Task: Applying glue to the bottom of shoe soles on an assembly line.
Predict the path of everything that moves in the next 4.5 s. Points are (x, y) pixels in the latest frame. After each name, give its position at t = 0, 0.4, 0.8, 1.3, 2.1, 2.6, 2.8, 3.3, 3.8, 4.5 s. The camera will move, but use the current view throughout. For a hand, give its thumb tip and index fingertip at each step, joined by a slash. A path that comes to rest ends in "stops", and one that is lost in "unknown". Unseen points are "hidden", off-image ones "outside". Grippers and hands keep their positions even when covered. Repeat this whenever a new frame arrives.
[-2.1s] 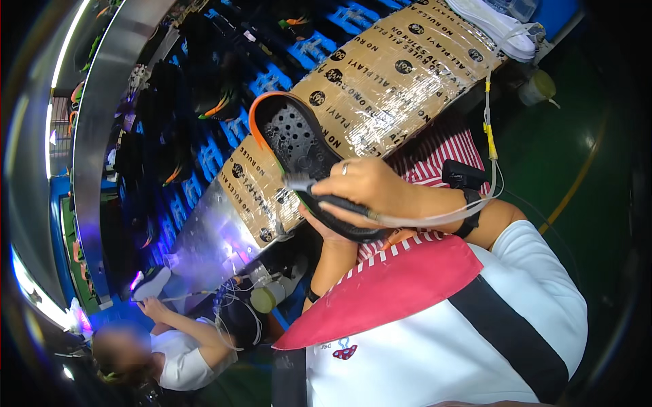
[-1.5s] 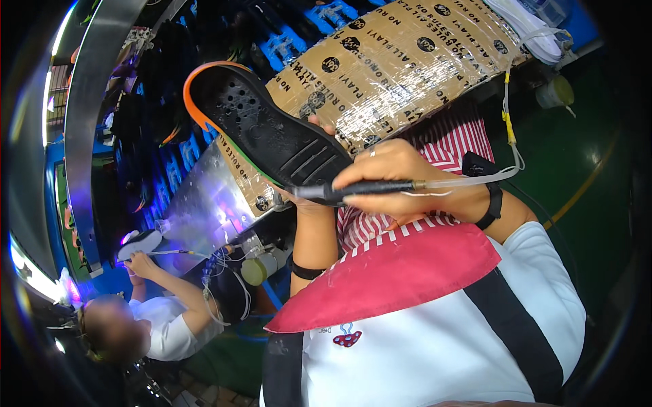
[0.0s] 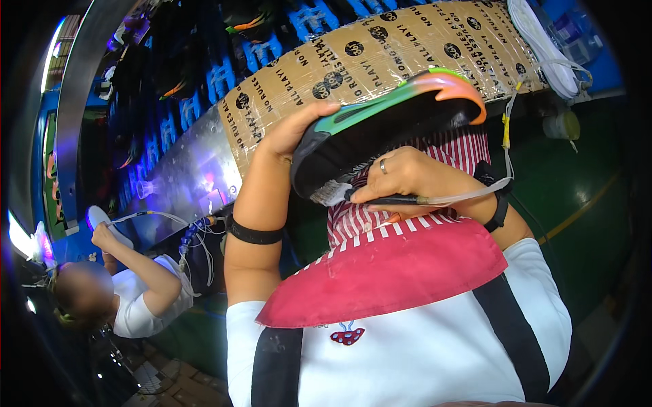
black shoe sole with orange and green trim: (382, 127) (374, 143) (358, 148) (365, 131) (343, 121) (294, 75) (258, 58) hidden hidden hidden
black glue brush with feed tube: (375, 197) (381, 195) (387, 196) (394, 140) (396, 139) (427, 94) (455, 69) (457, 68) (450, 69) (448, 55)
left hand: (326, 97)/(346, 102) (353, 100)/(361, 115) (337, 101)/(346, 115) (322, 113)/(343, 119) (300, 123)/(338, 112) (269, 151)/(219, 138) (229, 150)/(191, 129) unknown
right hand: (379, 212)/(366, 200) (386, 208)/(373, 199) (392, 210)/(377, 194) (391, 155)/(383, 139) (397, 142)/(393, 124) (431, 99)/(429, 86) (454, 70)/(450, 63) (460, 68)/(456, 61) (456, 70)/(449, 63) (465, 56)/(452, 50)

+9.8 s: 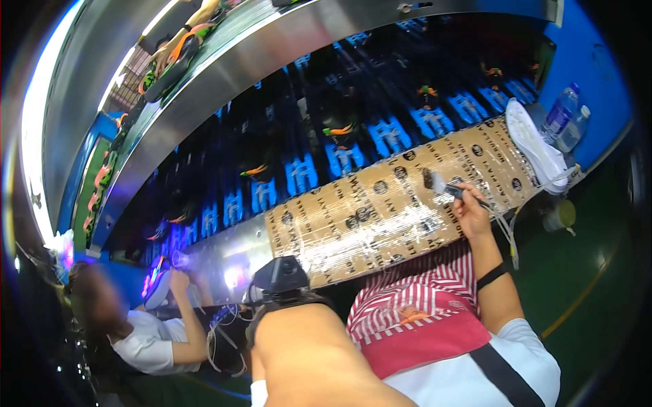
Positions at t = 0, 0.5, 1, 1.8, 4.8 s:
black glue brush with feed tube: (457, 192) (455, 191) (456, 189) (463, 189) (464, 180)
left hand: outside/(453, 401) (396, 382)/(432, 360) (396, 371)/(425, 352) (405, 356)/(419, 349) (540, 349)/(536, 375)
right hand: (465, 193)/(458, 187) (466, 191)/(458, 185) (466, 189)/(458, 182) (475, 188)/(464, 181) (475, 182)/(467, 174)

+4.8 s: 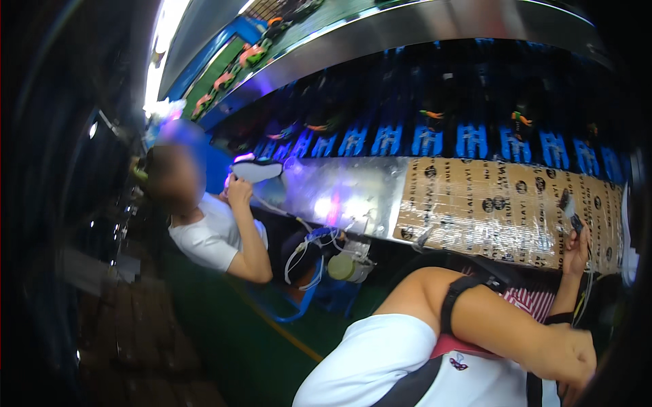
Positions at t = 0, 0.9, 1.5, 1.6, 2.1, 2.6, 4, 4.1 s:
black shoe sole with orange and green trim: hidden hidden hidden hidden hidden (241, 51) (460, 214) (459, 214)

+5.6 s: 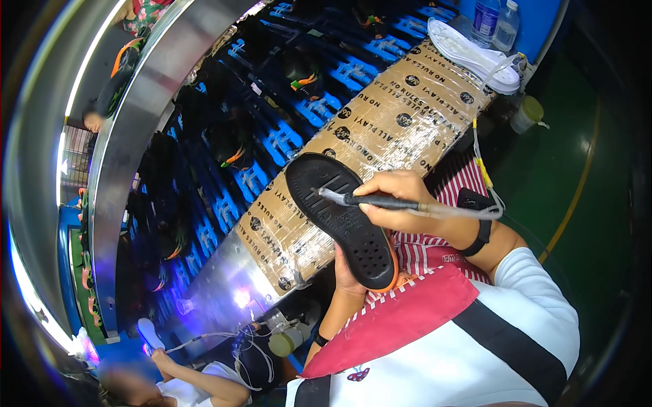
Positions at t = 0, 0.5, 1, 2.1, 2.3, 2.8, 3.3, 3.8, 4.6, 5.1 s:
black shoe sole with orange and green trim: (341, 219) (336, 215) (319, 215) (281, 214) (279, 210) (280, 203) (343, 191) (367, 203) (327, 192) (311, 224)
black glue brush with feed tube: (375, 200) (365, 251) (363, 246) (372, 267) (366, 265) (369, 260) (371, 264) (374, 264) (376, 251) (389, 212)
left hand: (334, 239)/(364, 221) (330, 243)/(354, 227) (317, 243)/(341, 224) (280, 244)/(315, 209) (279, 247)/(320, 210) (280, 246)/(316, 211) (308, 226)/(327, 209) (332, 220)/(343, 211) (305, 213)/(320, 203) (282, 250)/(312, 221)
right hand: (368, 207)/(361, 194) (362, 256)/(358, 242) (368, 258)/(356, 242) (369, 276)/(358, 268) (367, 274)/(355, 265) (367, 274)/(353, 263) (373, 271)/(358, 266) (377, 273)/(362, 268) (382, 259)/(370, 252) (394, 222)/(386, 207)

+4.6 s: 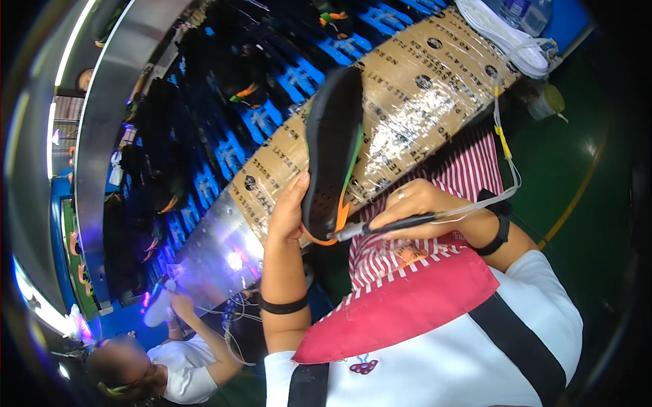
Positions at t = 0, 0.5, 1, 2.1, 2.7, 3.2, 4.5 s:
black shoe sole with orange and green trim: (332, 153) (311, 189) (335, 177) (354, 182) (337, 166) (306, 163) (266, 159)
black glue brush with feed tube: (387, 225) (404, 181) (394, 178) (363, 160) (350, 212) (357, 221) (376, 246)
left hand: (305, 175)/(322, 165) (277, 216)/(312, 185) (305, 209)/(340, 179) (329, 215)/(357, 194) (338, 194)/(363, 171) (316, 185)/(338, 159) (253, 204)/(294, 157)
right hand: (393, 235)/(380, 226) (408, 194)/(400, 176) (384, 186)/(378, 178) (353, 162)/(357, 147) (344, 214)/(338, 198) (347, 230)/(338, 214) (374, 258)/(357, 246)

